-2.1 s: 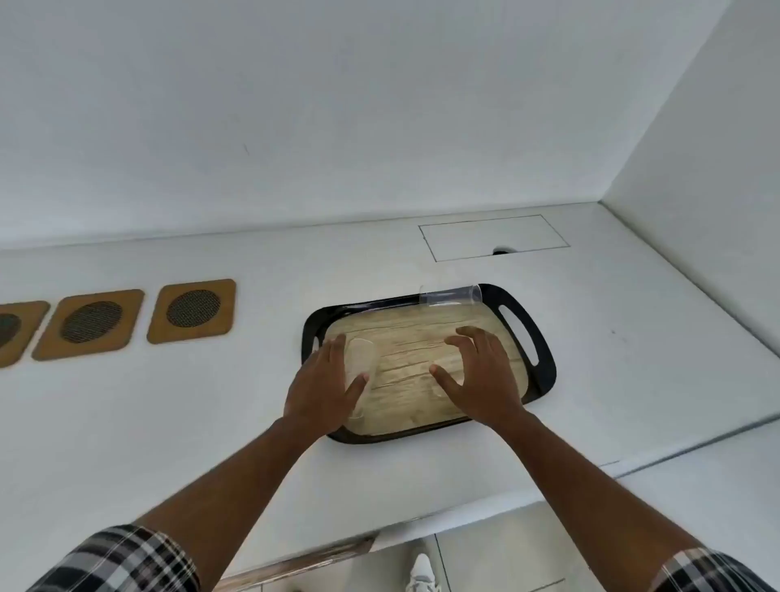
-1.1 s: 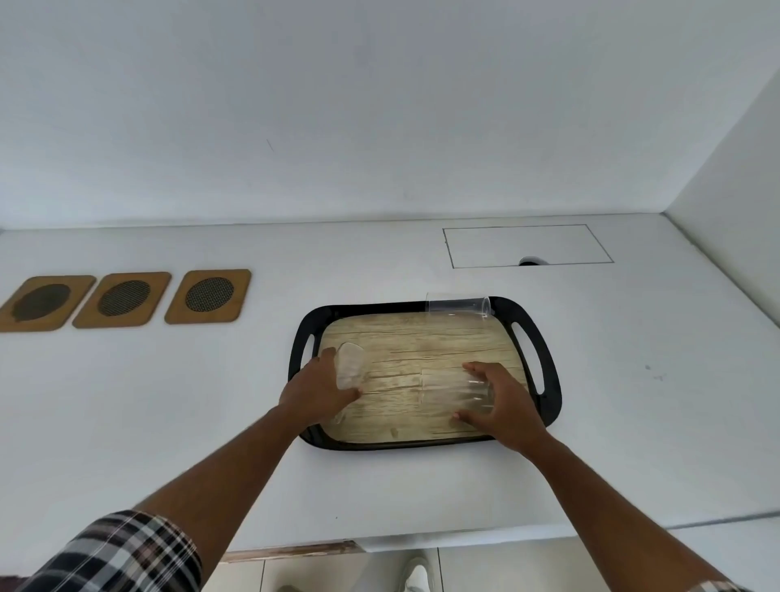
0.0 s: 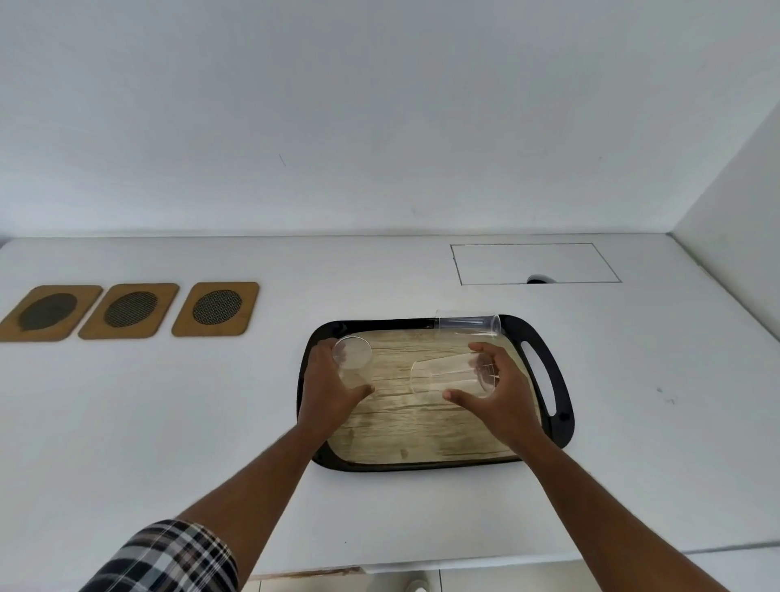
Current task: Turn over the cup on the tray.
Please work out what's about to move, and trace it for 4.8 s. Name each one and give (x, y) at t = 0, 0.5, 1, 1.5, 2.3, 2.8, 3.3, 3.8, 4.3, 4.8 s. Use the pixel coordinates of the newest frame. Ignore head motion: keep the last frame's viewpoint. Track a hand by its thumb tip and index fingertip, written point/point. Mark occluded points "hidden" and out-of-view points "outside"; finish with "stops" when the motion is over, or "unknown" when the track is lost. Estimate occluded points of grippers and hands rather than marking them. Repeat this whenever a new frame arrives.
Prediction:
clear drinking glass: (453, 375) (445, 359) (432, 357) stops
clear drinking glass: (468, 323) (468, 323) (468, 323) (468, 323) (468, 323) (473, 338) (477, 349) (507, 354) stops
left hand: (375, 393)/(342, 349) (369, 405)/(322, 345) (285, 411)/(259, 388) (289, 421)/(262, 392) stops
right hand: (443, 395)/(469, 347) (420, 379)/(446, 326) (411, 381)/(440, 323) (407, 380)/(437, 322) (469, 334)/(491, 304) (471, 362)/(485, 316) (464, 367)/(492, 332) (487, 362)/(526, 333) (484, 367)/(511, 327) (487, 367)/(511, 327)

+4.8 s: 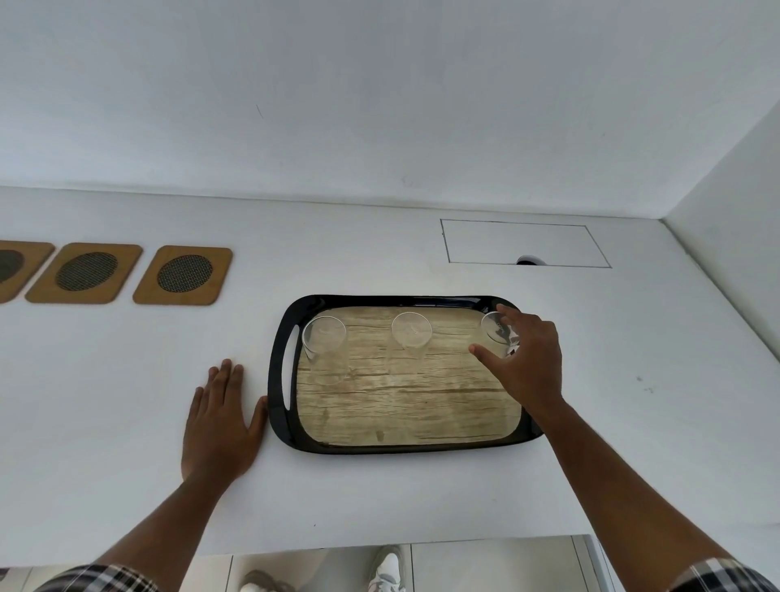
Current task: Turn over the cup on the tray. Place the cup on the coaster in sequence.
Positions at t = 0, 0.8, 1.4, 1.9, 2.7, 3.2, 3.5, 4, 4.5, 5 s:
clear drinking glass: (327, 342) (327, 342) (327, 342) (326, 341) (243, 321) (94, 309) (36, 298) outside outside outside
left hand: (260, 401)/(234, 368) (262, 399)/(234, 367) (208, 393)/(178, 356) (153, 407)/(146, 367) (108, 388)/(93, 350) outside outside outside stops
right hand: (471, 351)/(498, 310) (413, 339)/(444, 297) (297, 352)/(328, 312) (296, 352)/(341, 310) (205, 337)/(249, 286) (38, 322)/(87, 277) outside/(23, 269) outside outside outside

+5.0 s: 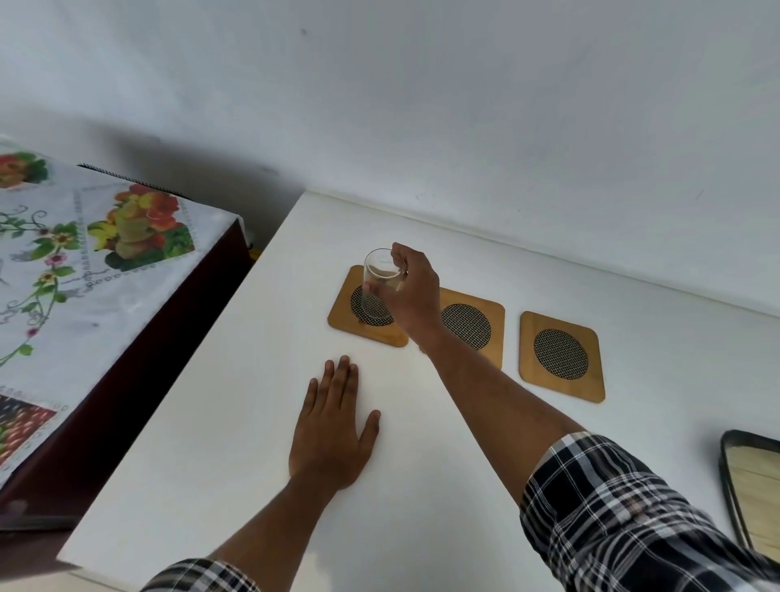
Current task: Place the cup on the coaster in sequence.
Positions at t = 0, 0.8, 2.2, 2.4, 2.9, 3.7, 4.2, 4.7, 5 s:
clear drinking glass: outside outside outside outside outside (713, 447) (552, 374) (492, 314) (479, 310)
left hand: (373, 410)/(349, 364) (372, 409)/(348, 364) (649, 558)/(610, 483) (645, 555)/(613, 483) (646, 556)/(613, 484) (474, 470)/(454, 416) (446, 460)/(422, 404) stops
right hand: (362, 287)/(395, 249) (373, 307)/(419, 260) outside outside outside (700, 464)/(750, 417) (535, 385)/(578, 336) (472, 320)/(517, 280) (461, 313)/(504, 278)

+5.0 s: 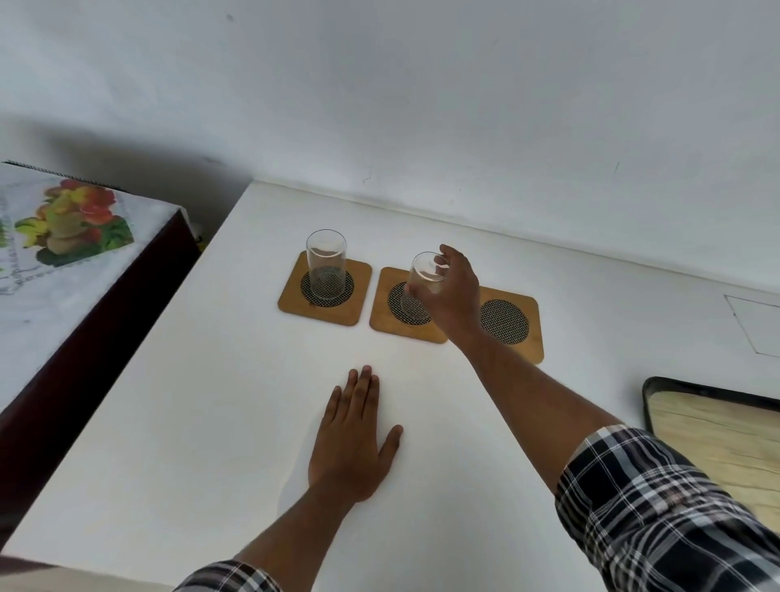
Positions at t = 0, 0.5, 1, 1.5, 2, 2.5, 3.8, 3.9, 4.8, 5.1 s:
clear drinking glass: outside outside outside outside outside outside (745, 417) (701, 403) (529, 301) (520, 301)
left hand: (398, 423)/(372, 373) (398, 422)/(373, 373) (397, 422)/(370, 375) (488, 452)/(449, 394) (635, 499)/(589, 433) (641, 504)/(615, 448) (569, 471)/(539, 417) (534, 456)/(505, 403) (452, 423)/(429, 374) (453, 423)/(430, 373)
right hand: (403, 288)/(443, 252) (398, 285)/(440, 254) (417, 311)/(466, 280) (562, 383)/(581, 358) outside outside (763, 430)/outside (722, 413)/(755, 380) (522, 302)/(550, 269) (513, 302)/(542, 267)

